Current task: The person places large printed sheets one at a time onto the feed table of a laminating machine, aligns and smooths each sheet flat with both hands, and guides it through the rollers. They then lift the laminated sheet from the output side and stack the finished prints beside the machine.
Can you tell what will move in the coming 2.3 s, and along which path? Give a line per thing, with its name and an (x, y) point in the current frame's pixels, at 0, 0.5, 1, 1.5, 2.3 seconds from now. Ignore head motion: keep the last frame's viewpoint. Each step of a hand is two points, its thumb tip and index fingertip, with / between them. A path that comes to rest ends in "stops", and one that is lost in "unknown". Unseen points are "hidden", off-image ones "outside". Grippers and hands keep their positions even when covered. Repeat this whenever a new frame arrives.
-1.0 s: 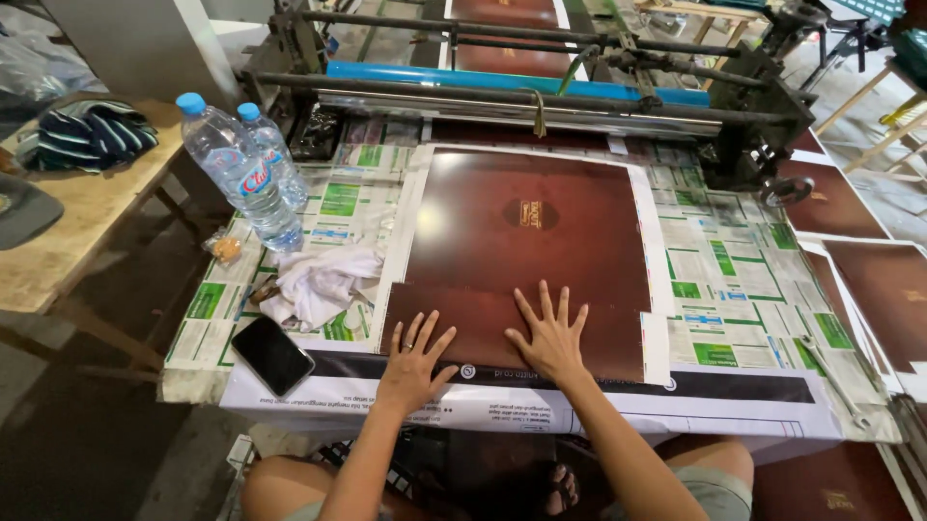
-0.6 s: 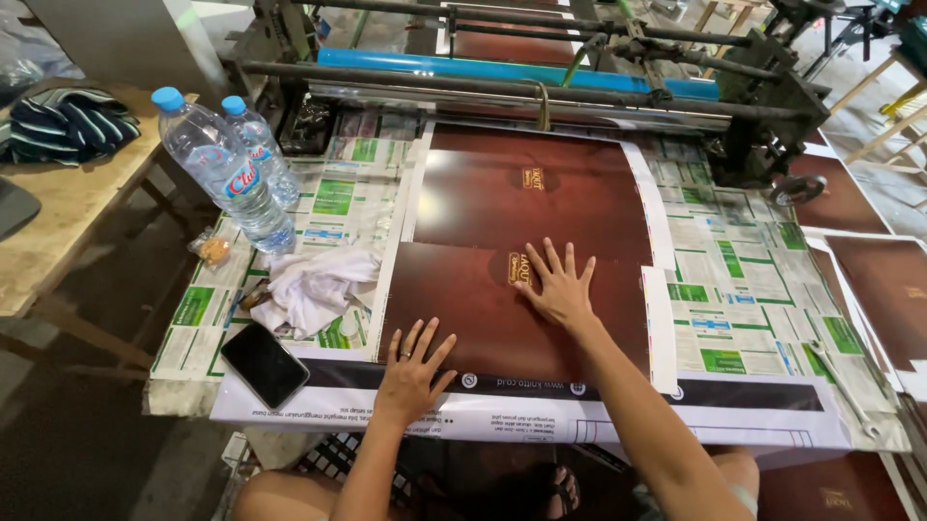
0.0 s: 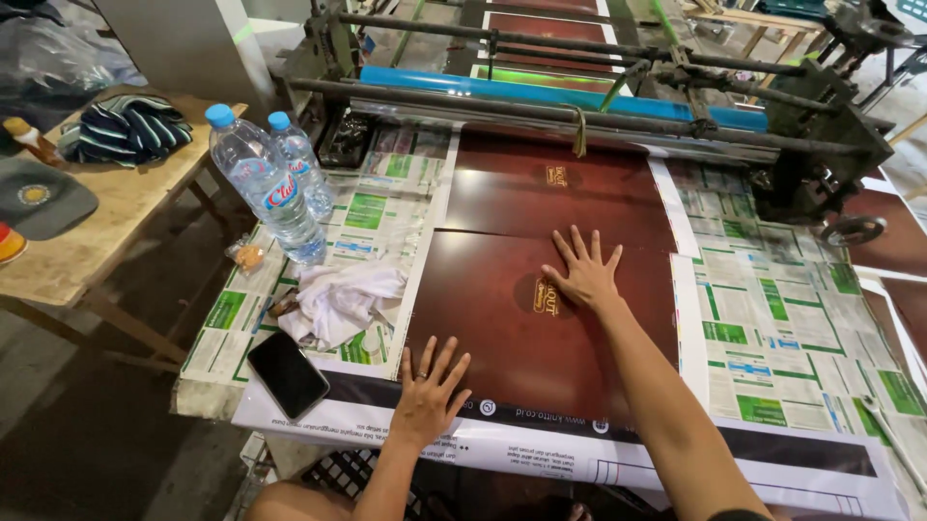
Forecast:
maroon printed sheet with gold logo: (556, 178) (602, 181) stops
maroon printed sheet with gold logo: (543, 307) (543, 307) (563, 282) (560, 250) (560, 182)
left hand: (469, 392)/(466, 353) (470, 395)/(463, 353) (468, 411)/(493, 388) (479, 408)/(492, 377) (481, 401)/(489, 366)
right hand: (542, 270)/(556, 231) (509, 389)/(518, 332) (559, 365)/(545, 336) (545, 361)/(559, 317) (560, 275)/(571, 234)

